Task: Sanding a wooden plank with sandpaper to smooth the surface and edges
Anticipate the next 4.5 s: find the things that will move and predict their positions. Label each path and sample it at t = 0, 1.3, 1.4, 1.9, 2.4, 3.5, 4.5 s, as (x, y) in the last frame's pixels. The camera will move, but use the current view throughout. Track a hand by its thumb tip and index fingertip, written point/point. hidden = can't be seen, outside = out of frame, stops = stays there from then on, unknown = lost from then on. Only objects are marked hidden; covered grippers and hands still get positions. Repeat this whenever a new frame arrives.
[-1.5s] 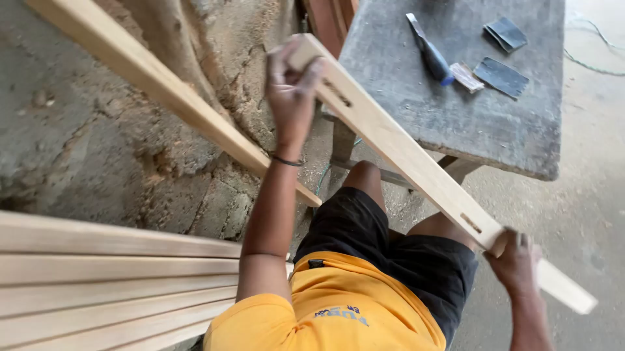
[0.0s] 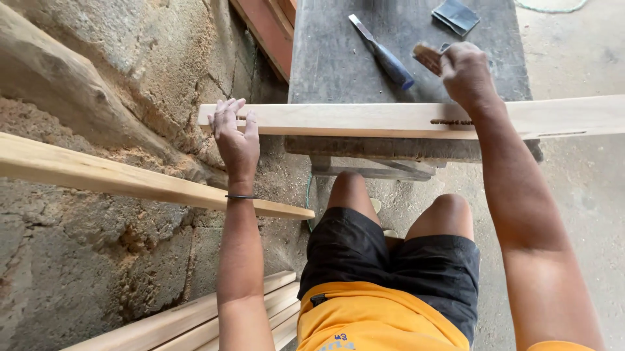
pale wooden plank with mortise slots: (444, 119) (435, 128) (434, 127) (436, 127) (438, 126) (436, 126) (442, 124)
folded maroon sandpaper: (429, 58) (183, 119) (183, 113) (185, 113) (185, 117) (185, 121) (189, 99)
left hand: (250, 113)/(245, 102) (181, 118)/(204, 116) (185, 109)/(206, 128) (181, 116)/(199, 116) (181, 117)/(200, 117) (186, 130)/(208, 130) (199, 105)/(197, 96)
right hand: (445, 59)/(444, 65) (289, 142)/(299, 106) (288, 140)/(299, 106) (296, 142)/(299, 104) (295, 139)/(300, 103) (289, 134)/(303, 103) (296, 137)/(300, 101)

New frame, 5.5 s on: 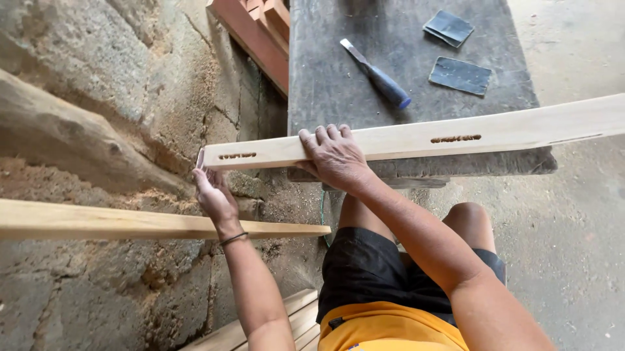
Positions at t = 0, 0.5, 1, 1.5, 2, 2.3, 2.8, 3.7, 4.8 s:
pale wooden plank with mortise slots: (448, 137) (450, 137) (450, 136) (451, 136) (443, 142) (438, 146) (438, 143) (448, 136) (448, 134)
folded maroon sandpaper: (202, 161) (206, 171) (202, 163) (205, 155) (200, 191) (198, 187) (189, 167) (211, 139) (215, 173)
left hand: (193, 173)/(201, 165) (193, 177)/(206, 170) (196, 173)/(206, 167) (199, 166)/(210, 160) (190, 194)/(199, 180) (203, 193)/(187, 191) (194, 166)/(208, 167) (199, 141)/(213, 139) (198, 166)/(209, 154)

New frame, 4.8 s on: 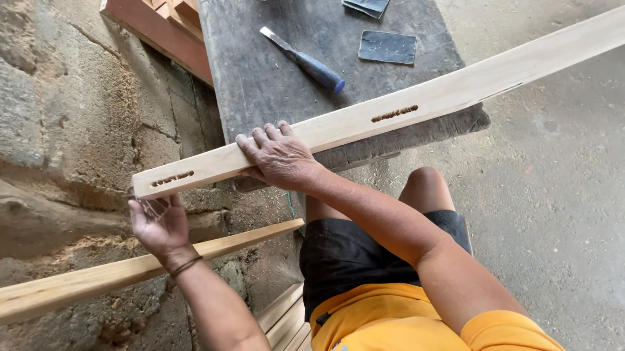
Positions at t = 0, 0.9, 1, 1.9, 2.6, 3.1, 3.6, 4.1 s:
pale wooden plank with mortise slots: (388, 114) (386, 115) (385, 115) (388, 114) (375, 118) stops
folded maroon sandpaper: (152, 206) (149, 202) (147, 204) (129, 181) (128, 156) (128, 165) (128, 174) (128, 183)
left hand: (128, 204)/(139, 187) (127, 196)/(129, 174) (122, 197)/(126, 174) (125, 184)/(129, 175) (117, 168)/(127, 157) (124, 166)/(122, 153) (134, 178)/(126, 166) (128, 204)/(132, 191)

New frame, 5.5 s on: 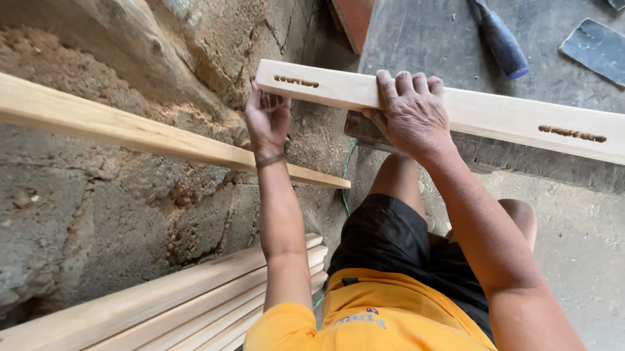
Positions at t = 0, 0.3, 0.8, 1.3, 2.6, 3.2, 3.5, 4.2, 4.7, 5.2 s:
pale wooden plank with mortise slots: (562, 131) (565, 131) (567, 130) (566, 132) (562, 131) (562, 135) (563, 137) (567, 132) (564, 130) (550, 127)
folded maroon sandpaper: (272, 101) (263, 93) (266, 101) (264, 100) hidden (260, 94) (308, 81) (434, 48) stops
left hand: (253, 86)/(266, 76) (249, 77)/(262, 58) (246, 89)/(261, 76) (244, 88)/(257, 79) (267, 71)/(260, 51) (248, 78)/(255, 61) (252, 63)/(258, 52) (297, 58)/(277, 45) (269, 61)/(266, 67) (591, 79)/(608, 51)
right hand: (368, 117)/(381, 74) (364, 112)/(384, 74) (364, 110)/(384, 73) (369, 116)/(383, 74) (362, 108)/(382, 72) (362, 109)/(383, 75) (364, 112)/(384, 76) (372, 119)/(389, 76) (373, 116)/(391, 77) (369, 104)/(384, 78)

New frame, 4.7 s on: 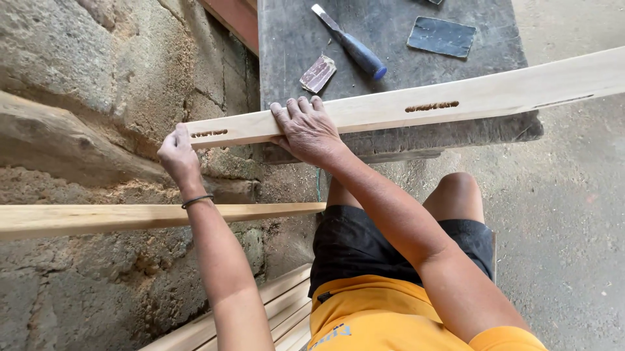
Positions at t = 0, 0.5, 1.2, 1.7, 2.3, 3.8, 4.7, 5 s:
pale wooden plank with mortise slots: (425, 105) (423, 105) (425, 100) (426, 100) (423, 100) (421, 94) (409, 92) (387, 102)
flat blue-gray sandpaper sheet: (441, 37) (441, 37) outside (172, 110) (171, 114) (171, 119) (179, 124) (175, 139)
left hand: (182, 125)/(184, 130) (418, 62)/(423, 38) (316, 3)/outside (174, 114)/(181, 117) (177, 113)/(188, 130) (158, 113)/(171, 100) (174, 135)/(180, 137) (161, 139)/(168, 146)
right hand: (276, 142)/(276, 107) (272, 133)/(278, 109) (279, 139)/(283, 101) (277, 139)/(278, 102) (274, 137)/(275, 101) (269, 137)/(269, 101) (275, 136)/(265, 95) (262, 139)/(260, 102)

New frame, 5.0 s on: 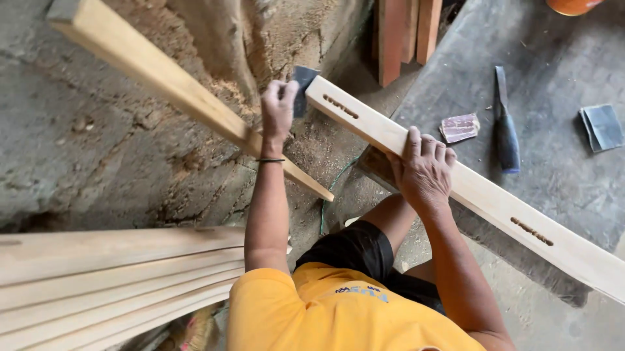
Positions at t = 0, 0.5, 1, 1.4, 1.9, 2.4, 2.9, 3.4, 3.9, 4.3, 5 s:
flat blue-gray sandpaper sheet: (303, 86) (311, 78) (314, 71) (309, 77) (316, 72) (320, 71) (328, 65) (318, 67) (306, 66) (307, 80) (304, 80)
left hand: (302, 85)/(300, 93) (302, 84)/(310, 73) (303, 71)/(315, 73) (301, 80)/(310, 83) (307, 78)/(317, 78) (314, 80)/(317, 66) (320, 74)/(320, 61) (307, 63)/(314, 65) (308, 80)/(324, 87) (316, 92)/(326, 90) (316, 87)/(321, 84)
right hand: (388, 157)/(414, 130) (384, 157)/(411, 130) (385, 153)/(411, 126) (385, 153)/(414, 125) (389, 152)/(417, 124) (393, 143)/(418, 119) (395, 144)/(420, 121) (391, 147)/(420, 121) (392, 149)/(421, 123) (396, 144)/(423, 121) (393, 148)/(421, 121)

